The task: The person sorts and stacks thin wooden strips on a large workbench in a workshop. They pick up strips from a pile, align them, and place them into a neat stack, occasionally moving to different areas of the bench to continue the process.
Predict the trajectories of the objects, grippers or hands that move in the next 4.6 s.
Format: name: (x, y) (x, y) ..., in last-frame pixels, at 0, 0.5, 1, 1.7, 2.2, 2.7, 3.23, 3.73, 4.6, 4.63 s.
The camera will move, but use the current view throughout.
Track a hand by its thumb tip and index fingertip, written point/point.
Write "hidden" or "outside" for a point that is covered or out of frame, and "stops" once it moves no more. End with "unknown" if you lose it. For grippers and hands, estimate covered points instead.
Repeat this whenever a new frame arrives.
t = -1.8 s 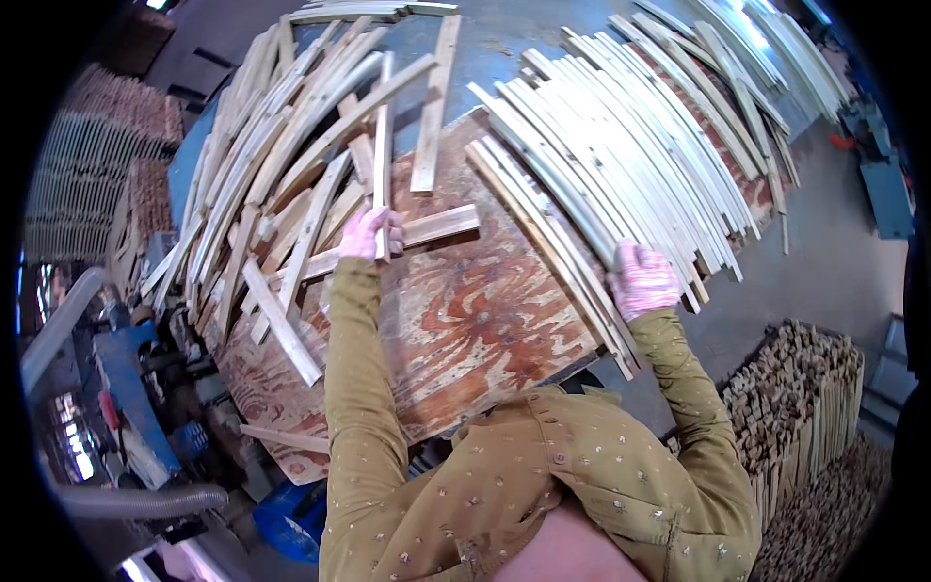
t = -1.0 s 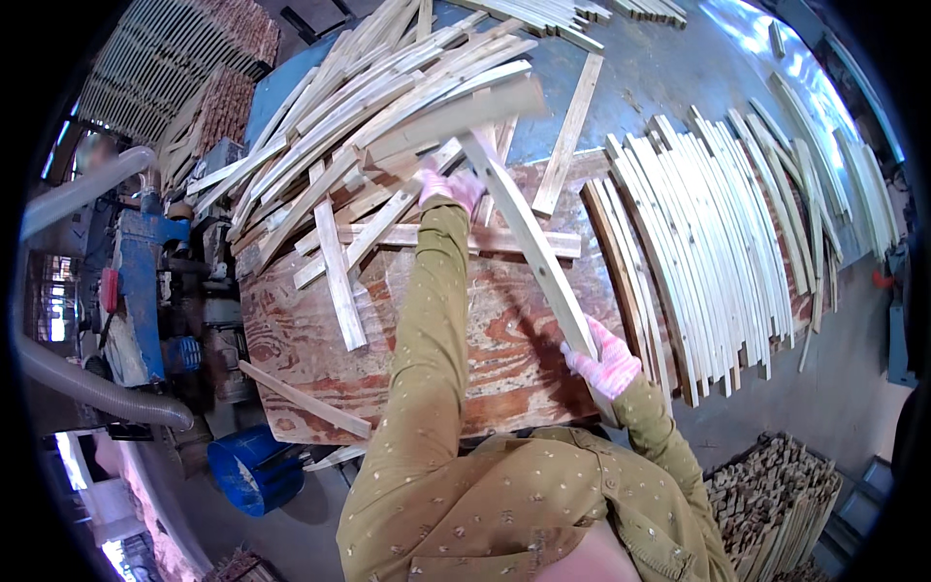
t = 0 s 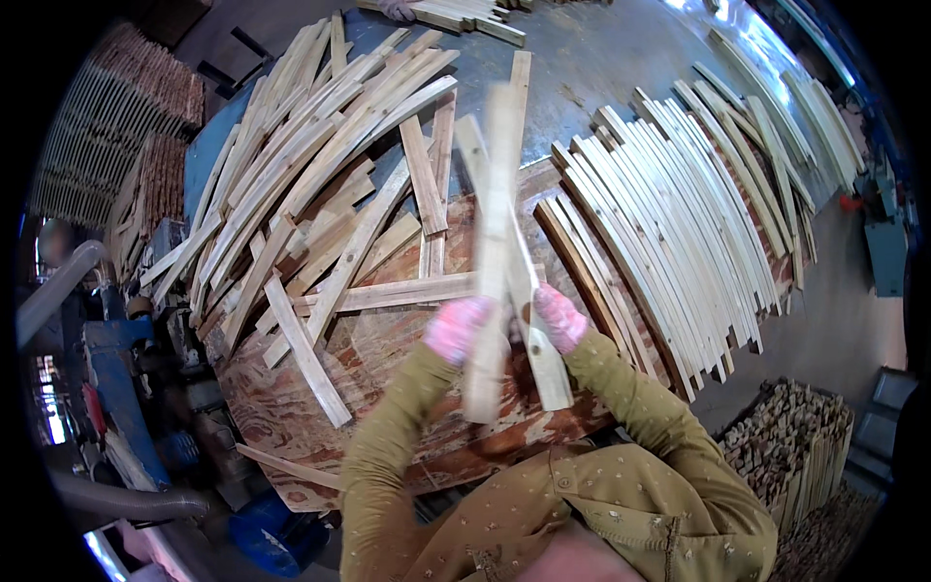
knotted pale wooden strip: (515, 262) (656, 179) (541, 276) (651, 202) hidden hidden hidden hidden hidden hidden
tan wooden strip: (495, 247) (686, 219) (535, 254) (662, 198) hidden hidden hidden hidden hidden hidden
flat pale wooden strip: (518, 124) (501, 123) (532, 283) (678, 195) hidden hidden hidden hidden hidden hidden
wide wooden strip: (396, 294) (396, 294) (396, 294) (419, 293) (364, 247) (522, 258) (495, 281) (640, 215) hidden hidden
pinkish wooden strip: (422, 172) (422, 172) (422, 172) (422, 172) (422, 172) (407, 166) (483, 279) (628, 222) hidden hidden
narrow wooden strip: (439, 186) (439, 186) (439, 186) (439, 186) (439, 186) (439, 186) (439, 186) (443, 209) (487, 332) (501, 348)
pale wooden strip: hidden hidden hidden hidden hidden hidden (394, 163) (394, 163) (383, 218) (385, 192)
left hand: (486, 308)/(487, 299) (497, 221)/(466, 196) (525, 366)/(545, 336) (396, 323)/(381, 275) (405, 310)/(411, 285) (434, 205)/(398, 193) (491, 375)/(487, 383) (442, 302)/(433, 275) (382, 255)/(347, 217) (374, 245)/(344, 204)
right hand: (532, 298)/(513, 290) (658, 306)/(664, 263) (536, 279)/(533, 264) (694, 296)/(715, 250) (566, 348)/(577, 291) (559, 333)/(548, 319) (498, 343)/(495, 321) (661, 316)/(682, 271) (523, 393)/(516, 346) (525, 393)/(519, 346)

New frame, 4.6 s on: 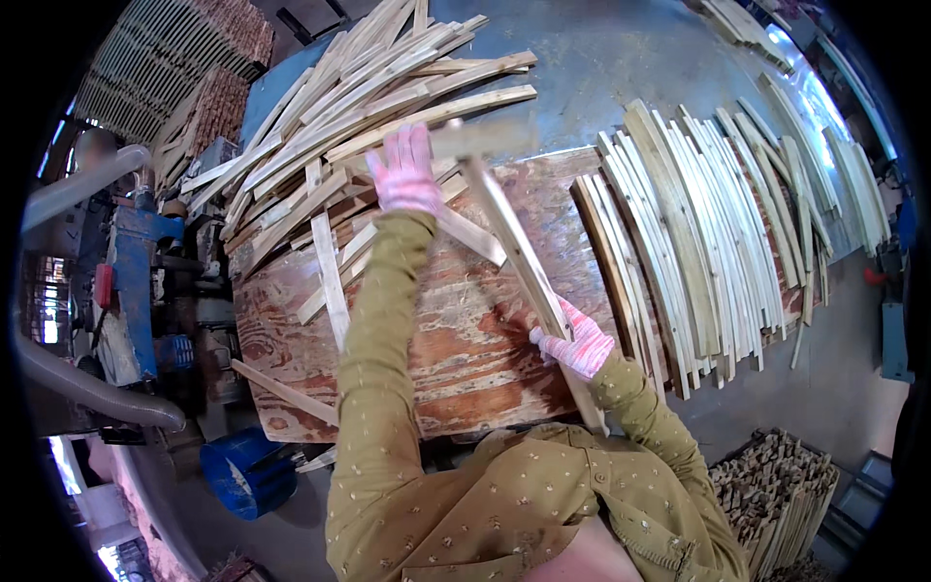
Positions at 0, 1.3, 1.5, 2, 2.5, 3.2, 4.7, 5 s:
narrow wooden strip: (529, 281) (738, 220) hidden hidden hidden hidden hidden hidden
pale wooden strip: (451, 143) (742, 222) hidden hidden hidden hidden hidden hidden
whitish wooden strip: (454, 226) (437, 202) (444, 207) (531, 264) (626, 284) (597, 261) hidden hidden
long tan wooden strip: (429, 116) (429, 116) (429, 116) (429, 116) (429, 116) (429, 116) (540, 142) (562, 244)
left hand: (436, 172)/(422, 126) (457, 208)/(410, 210) (465, 202)/(444, 202) (480, 261)/(486, 268) (579, 240)/(582, 242) (572, 220)/(566, 217) (531, 202)/(529, 216) (614, 355)/(619, 351)
right hand: (539, 335)/(543, 293) (738, 268)/(745, 254) (734, 264)/(741, 254) (615, 361)/(583, 312) (709, 395)/(676, 381) (727, 275)/(753, 267) (674, 274)/(681, 247) (578, 290)/(601, 239)

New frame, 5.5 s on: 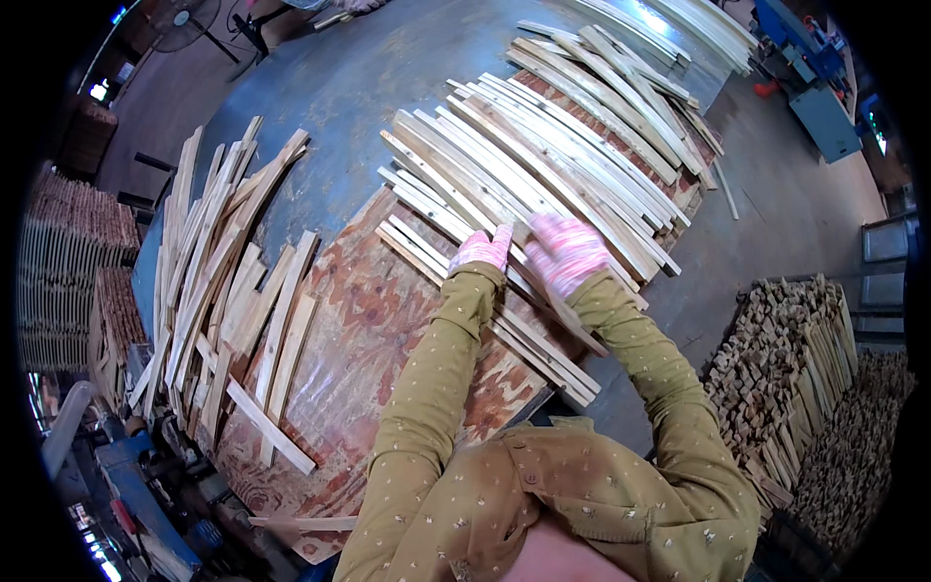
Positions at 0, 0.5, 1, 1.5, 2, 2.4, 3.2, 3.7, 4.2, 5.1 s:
long tan wooden strip: (512, 244) (515, 226) (514, 220) hidden hidden hidden hidden hidden hidden hidden
wooden strip with dark knot: (279, 320) (279, 320) (279, 320) (279, 320) (282, 338) (314, 338) (395, 363) (454, 291) (415, 324) hidden
yellowish wooden strip: (284, 375) (284, 375) (284, 375) (284, 375) (284, 375) (284, 375) (284, 375) (284, 375) (301, 395) (354, 380)
white wooden strip: (255, 412) (255, 412) (255, 412) (255, 412) (255, 412) (255, 412) (255, 412) (255, 412) (255, 412) (283, 423)
bundle of wooden strips: (495, 313) (495, 313) (495, 313) (495, 313) (495, 313) (495, 313) (495, 313) (460, 280) (408, 336) (400, 334)
left hand: (510, 226)/(486, 242) (517, 230)/(491, 245) (526, 228)/(501, 241) (542, 239)/(516, 228) (298, 363)/(269, 361) (316, 366)/(292, 357) (353, 410)/(342, 388) (466, 330)/(448, 330) (312, 414)/(269, 420) (309, 459)/(317, 443)
right hand: (532, 247)/(537, 216) (540, 234)/(565, 189) (544, 225)/(562, 186) (552, 184)/(563, 167) (551, 226)/(555, 188) (406, 368)/(393, 339) (442, 332)/(409, 324) (482, 306)/(486, 261) (415, 356)/(415, 295) (443, 428)/(435, 426)

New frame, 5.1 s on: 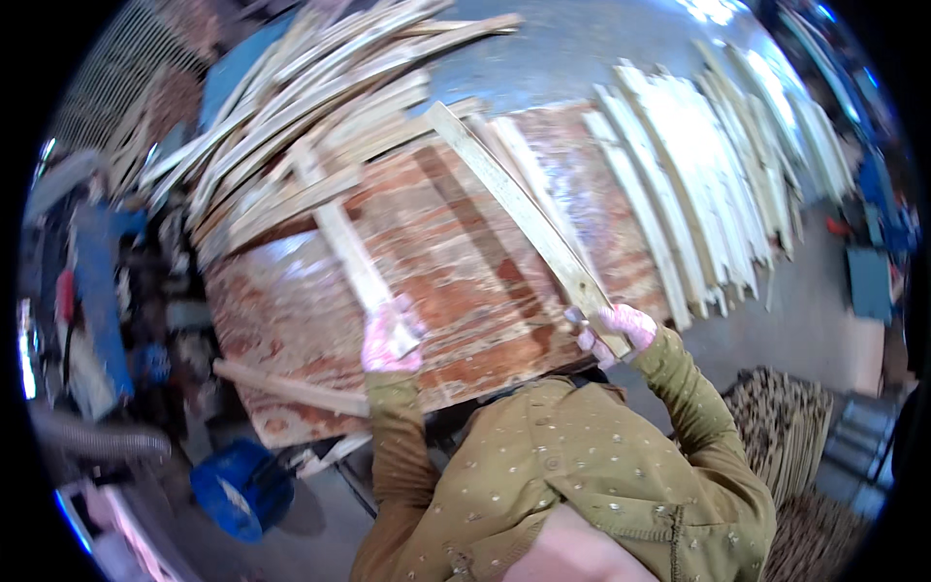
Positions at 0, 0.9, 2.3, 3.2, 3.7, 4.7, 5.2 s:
yellowish wooden strip: (531, 226) (573, 257) hidden hidden hidden hidden hidden
white wooden strip: (354, 255) (353, 279) stops
speckled wooden strip: hidden hidden (448, 53) (448, 53) (438, 39) (474, 220) (467, 234)
left hand: (379, 304)/(394, 292) (491, 287)/(480, 255) (356, 187)/(360, 202) (387, 211)/(347, 195) (463, 115)/(432, 89) (492, 238)/(494, 235) (479, 240)/(481, 237)
right hand: (603, 311)/(573, 314) (684, 240)/(684, 200) (421, 317)/(450, 243) (561, 314)/(605, 264) (565, 308)/(613, 262) (509, 297)/(520, 269) (524, 347)/(537, 311)

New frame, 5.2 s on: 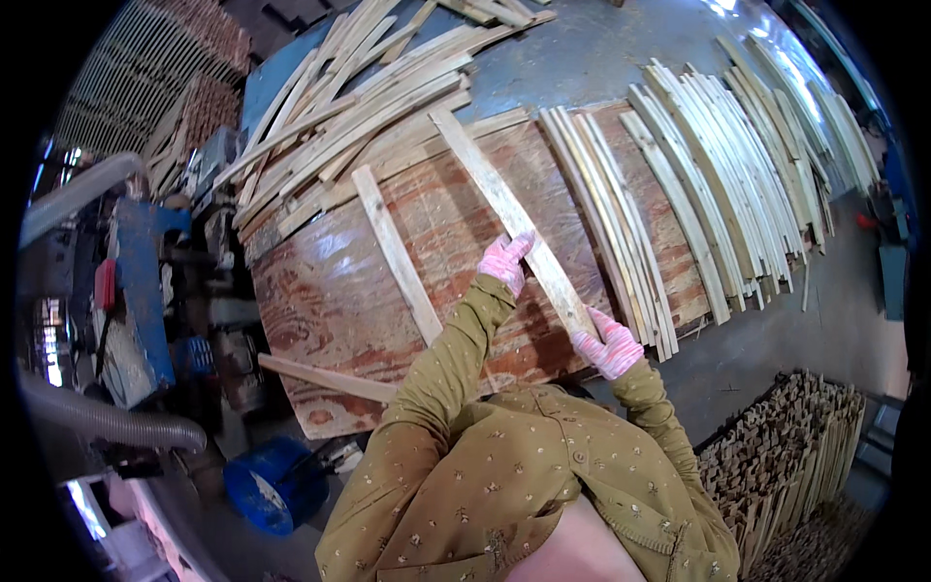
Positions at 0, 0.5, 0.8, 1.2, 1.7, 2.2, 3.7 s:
white wooden strip: (406, 274) (406, 274) (406, 274) (406, 274) (406, 274) (406, 274) (416, 252)
speckled wooden strip: (519, 230) (422, 354) (351, 425) (397, 502) (412, 429) (415, 426) (374, 443)
left hand: (530, 236)/(532, 233) (379, 387)/(339, 345) (386, 488)/(374, 490) (406, 495)/(417, 500) (405, 427)/(409, 433) (393, 423)/(399, 436) (336, 495)/(331, 492)
right hand: (574, 339)/(587, 305) (542, 311)/(523, 286) (424, 285)/(416, 271) (423, 437)/(415, 419) (415, 464)/(405, 448) (372, 449)/(353, 437) (460, 345)/(468, 301)

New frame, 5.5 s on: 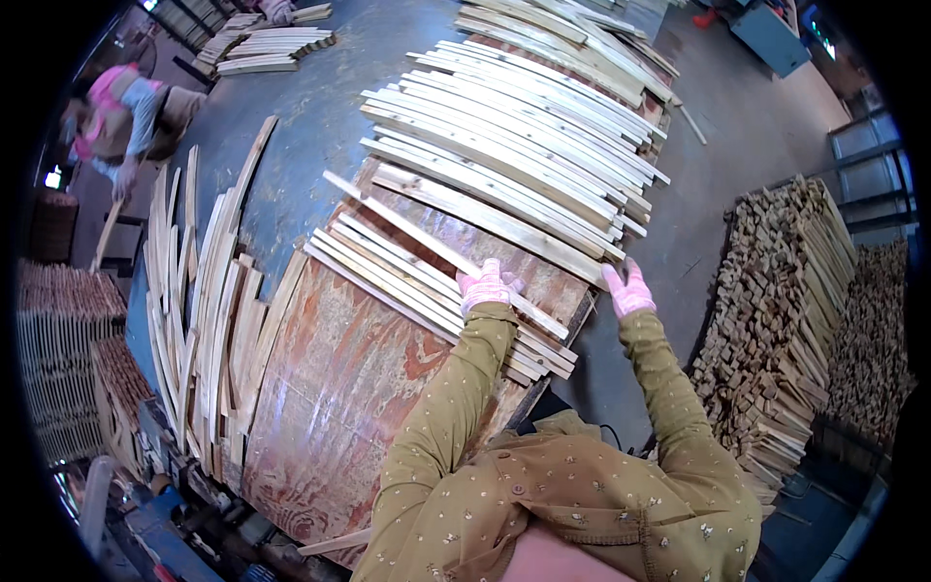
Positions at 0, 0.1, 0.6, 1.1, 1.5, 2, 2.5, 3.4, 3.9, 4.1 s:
white wooden strip: (447, 252) (450, 261) (468, 268) (422, 286) (332, 323) (332, 323) (332, 323) hidden hidden hidden
thin yellowish wooden strip: hidden hidden (259, 354) (259, 354) (259, 354) (305, 364) (394, 316) (424, 281) stops
flat yellowish wooden strip: hidden hidden hidden hidden hidden hidden hidden (239, 362) (317, 341) (323, 346)
flat pinkish wooden strip: hidden hidden hidden hidden hidden hidden hidden (233, 379) (324, 385) (338, 390)
flat whitish wooden strip: hidden hidden hidden hidden hidden (236, 389) (236, 389) (257, 386) (297, 396) (297, 396)
left hand: (494, 258)/(478, 264) (497, 262)/(485, 269) (545, 250)/(535, 251) (420, 320)/(379, 320) (336, 318)/(324, 316) (309, 357)/(302, 354) (382, 305)/(383, 299) (247, 406)/(249, 406) (347, 417)/(330, 417) (363, 394)/(325, 401)
right hand: (599, 271)/(614, 264) (597, 266)/(613, 264) (630, 275)/(642, 261) (491, 331)/(494, 295) (480, 324)/(480, 281) (451, 361)/(462, 286) (424, 362)/(427, 288) (347, 375)/(336, 327) (347, 375)/(349, 375) (355, 369)/(354, 373)

